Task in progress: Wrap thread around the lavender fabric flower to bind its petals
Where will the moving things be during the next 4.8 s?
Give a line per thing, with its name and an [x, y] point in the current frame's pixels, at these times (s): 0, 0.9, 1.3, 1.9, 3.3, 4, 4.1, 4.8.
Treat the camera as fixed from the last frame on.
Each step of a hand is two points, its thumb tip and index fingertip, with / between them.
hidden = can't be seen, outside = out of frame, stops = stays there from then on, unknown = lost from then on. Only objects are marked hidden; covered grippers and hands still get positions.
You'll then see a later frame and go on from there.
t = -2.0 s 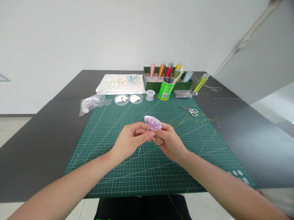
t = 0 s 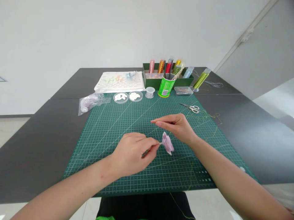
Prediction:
lavender fabric flower on wire stem: [167, 144] [147, 115] [155, 130] [165, 144] [148, 116] [146, 115] [145, 114] [161, 139]
thin yellow-green thread: [153, 125] [156, 140] [159, 139] [154, 125] [160, 115] [145, 127] [146, 127] [153, 129]
left hand: [157, 144]/[156, 148] [140, 121]/[141, 125] [146, 133]/[146, 140] [157, 145]/[153, 150] [140, 121]/[145, 123] [140, 120]/[143, 121] [139, 119]/[143, 120] [151, 137]/[151, 142]
right hand: [154, 124]/[151, 123] [162, 143]/[157, 144] [164, 142]/[159, 141] [156, 125]/[153, 123] [163, 113]/[161, 118] [149, 130]/[143, 129] [151, 131]/[144, 130] [157, 130]/[152, 129]

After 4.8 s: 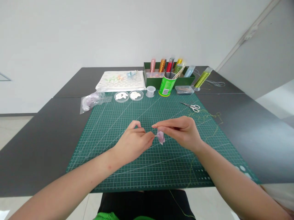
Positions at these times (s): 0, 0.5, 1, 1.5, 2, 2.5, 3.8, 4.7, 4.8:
lavender fabric flower on wire stem: [160, 137] [165, 141] [165, 143] [161, 132] [147, 114] [154, 128] [150, 117] stops
thin yellow-green thread: [153, 127] [153, 121] [157, 121] [152, 123] [153, 138] [160, 143] [153, 133] [162, 113] [160, 118]
left hand: [151, 135]/[151, 140] [154, 140]/[153, 147] [157, 143]/[154, 150] [150, 133]/[150, 139] [140, 119]/[141, 124] [145, 131]/[145, 137] [141, 120]/[141, 125] [144, 120]/[145, 123] [144, 120]/[146, 122]
right hand: [157, 128]/[151, 127] [156, 119]/[152, 120] [160, 120]/[156, 120] [154, 123]/[150, 125] [157, 140]/[153, 141] [166, 145]/[160, 145] [156, 135]/[153, 134] [161, 110]/[159, 103] [158, 114]/[151, 108]

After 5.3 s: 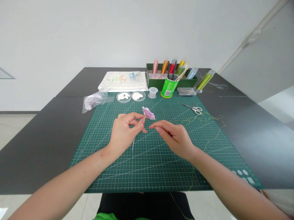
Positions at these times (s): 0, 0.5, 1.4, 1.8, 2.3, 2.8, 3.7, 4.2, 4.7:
lavender fabric flower on wire stem: [148, 114] [155, 124] [156, 122] [144, 109] [152, 121] [167, 146] [157, 130] [159, 133] [165, 146]
thin yellow-green thread: [149, 126] [156, 130] [152, 128] [153, 137] [158, 143] [155, 125] [167, 167] [166, 155] [155, 125]
left hand: [145, 119]/[146, 121] [150, 129]/[148, 135] [148, 126]/[147, 132] [140, 114]/[139, 120] [147, 126]/[145, 131] [160, 148]/[157, 153] [153, 135]/[151, 139] [153, 138]/[151, 143] [158, 149]/[155, 154]
right hand: [156, 128]/[148, 130] [164, 131]/[155, 134] [154, 127]/[151, 132] [157, 136]/[154, 141] [165, 143]/[157, 147] [161, 124]/[153, 124] [176, 167]/[167, 174] [177, 155]/[166, 158] [161, 126]/[154, 125]

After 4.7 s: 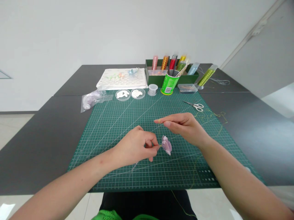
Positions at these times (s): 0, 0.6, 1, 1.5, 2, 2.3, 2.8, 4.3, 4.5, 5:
lavender fabric flower on wire stem: [166, 145] [157, 121] [150, 113] [154, 120] [167, 141] [168, 140] [154, 117] [151, 113] [151, 114] [153, 114]
thin yellow-green thread: [155, 123] [154, 127] [156, 133] [157, 139] [154, 129] [153, 128] [152, 130] [154, 122] [153, 123] [157, 122]
left hand: [158, 148]/[155, 153] [150, 127]/[149, 133] [145, 118]/[145, 124] [148, 125]/[147, 131] [158, 144]/[156, 150] [159, 144]/[156, 150] [149, 122]/[148, 129] [148, 118]/[150, 121] [148, 119]/[149, 121] [149, 118]/[148, 124]
right hand: [162, 124]/[155, 123] [157, 128]/[154, 130] [160, 135]/[156, 136] [164, 144]/[157, 143] [164, 127]/[154, 131] [169, 113]/[154, 129] [167, 114]/[152, 133] [153, 126]/[146, 113] [153, 124]/[147, 122] [155, 119]/[156, 122]

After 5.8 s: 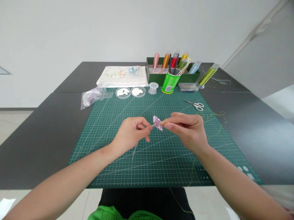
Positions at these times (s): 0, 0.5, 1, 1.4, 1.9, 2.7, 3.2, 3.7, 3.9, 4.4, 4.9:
lavender fabric flower on wire stem: [158, 123] [167, 141] [153, 113] [148, 109] [154, 121] [164, 131] [155, 116] [150, 111] [151, 112] [150, 111] [158, 123]
thin yellow-green thread: [161, 124] [153, 120] [151, 122] [154, 130] [155, 136] [152, 124] [153, 128] [167, 115] [170, 117] [150, 125] [155, 130]
left hand: [154, 127]/[151, 133] [160, 144]/[158, 149] [149, 119]/[146, 124] [149, 115]/[142, 121] [149, 126]/[148, 131] [155, 135]/[154, 139] [150, 121]/[150, 122] [147, 116]/[148, 120] [148, 117]/[149, 119] [147, 117]/[148, 120] [152, 127]/[150, 133]
right hand: [161, 124]/[159, 125] [157, 118]/[153, 120] [155, 122]/[152, 124] [157, 128]/[155, 133] [160, 136]/[156, 138] [156, 122]/[153, 126] [157, 127]/[152, 129] [167, 107]/[168, 110] [164, 111]/[163, 103] [154, 127]/[148, 129] [159, 133]/[154, 132]

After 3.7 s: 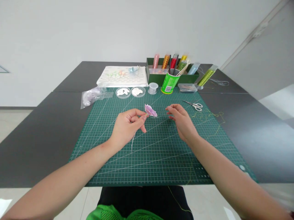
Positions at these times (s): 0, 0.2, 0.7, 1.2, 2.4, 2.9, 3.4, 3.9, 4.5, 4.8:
lavender fabric flower on wire stem: [150, 111] [151, 111] [150, 111] [158, 122] [154, 114] [150, 110] [158, 124] [166, 137] stops
thin yellow-green thread: [166, 114] [169, 117] [150, 124] [155, 129] [151, 126] [153, 132] [155, 131] [156, 121] [161, 134] [158, 123]
left hand: [147, 116]/[148, 119] [148, 116]/[149, 119] [148, 116]/[148, 119] [152, 126]/[149, 132] [146, 118]/[145, 123] [144, 114]/[144, 119] [151, 129]/[149, 135] [156, 135]/[154, 141] stops
right hand: [167, 106]/[168, 109] [164, 111]/[163, 103] [154, 126]/[148, 128] [159, 131]/[154, 131] [154, 128]/[151, 131] [157, 135]/[152, 135] [161, 134]/[155, 133] [159, 121]/[156, 120] [168, 135]/[162, 135] [161, 124]/[158, 124]

